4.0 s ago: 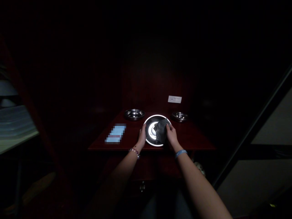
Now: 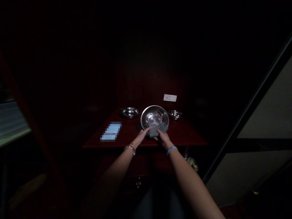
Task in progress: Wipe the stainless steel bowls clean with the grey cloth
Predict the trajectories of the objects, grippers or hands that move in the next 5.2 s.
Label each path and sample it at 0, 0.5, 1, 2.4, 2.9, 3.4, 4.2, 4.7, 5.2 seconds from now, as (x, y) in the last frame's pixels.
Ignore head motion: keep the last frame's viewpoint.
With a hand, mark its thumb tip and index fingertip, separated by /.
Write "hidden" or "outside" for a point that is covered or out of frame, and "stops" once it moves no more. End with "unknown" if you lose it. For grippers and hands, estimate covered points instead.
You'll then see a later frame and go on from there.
large stainless steel bowl: (155, 120) (156, 123) (155, 120) (155, 120) (156, 124) (157, 120) (158, 125) (154, 124) (151, 121)
grey cloth: (157, 131) (159, 130) (160, 130) (159, 129) (163, 128) (161, 128) (166, 128) (164, 128) hidden
left hand: (151, 128)/(151, 127) (148, 126)/(148, 126) (154, 128)/(154, 125) (152, 128)/(152, 127) (147, 125)/(147, 125) (153, 128)/(150, 122) (148, 128)/(149, 127) (145, 124)/(147, 124) (142, 122)/(145, 122)

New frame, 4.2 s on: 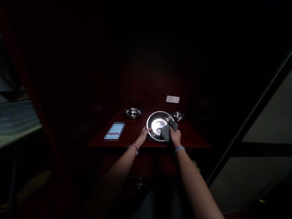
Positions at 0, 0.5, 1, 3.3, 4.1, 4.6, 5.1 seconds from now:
large stainless steel bowl: (161, 126) (157, 124) (154, 122) (160, 129) (151, 123) (150, 121) (149, 119)
grey cloth: (168, 130) (167, 129) hidden (164, 123) (158, 127) (161, 128) (159, 126)
left hand: (151, 129)/(151, 127) (147, 124)/(149, 125) (145, 122)/(147, 122) (148, 123)/(153, 123) (138, 121)/(141, 120) unknown

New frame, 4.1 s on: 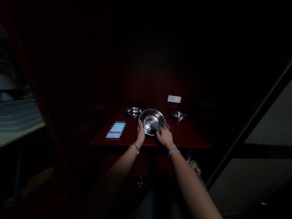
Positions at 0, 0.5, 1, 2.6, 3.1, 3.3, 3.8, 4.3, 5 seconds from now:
grey cloth: (160, 127) (162, 128) (160, 126) hidden (166, 130) (166, 129) (163, 130) stops
right hand: (158, 131)/(157, 129) (164, 124)/(160, 126) (164, 123)/(159, 122) unknown

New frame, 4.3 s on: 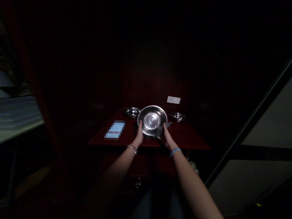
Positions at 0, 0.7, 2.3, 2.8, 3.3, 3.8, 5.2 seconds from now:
grey cloth: (162, 130) (160, 131) hidden (156, 129) (153, 126) (155, 127) (161, 130)

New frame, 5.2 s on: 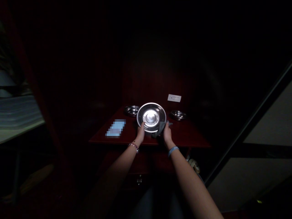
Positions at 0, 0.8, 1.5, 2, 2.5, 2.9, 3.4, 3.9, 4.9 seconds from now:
large stainless steel bowl: (151, 117) (150, 118) (152, 118) (151, 118) (153, 118) (155, 120) (155, 120) (154, 120) (157, 117)
left hand: (145, 121)/(145, 121) (144, 121)/(145, 121) (145, 121)/(147, 122) (145, 122)/(147, 122) (146, 122)/(146, 121) (146, 122)/(146, 121) (146, 122)/(147, 122) (145, 121)/(147, 121) (156, 128)/(155, 125)

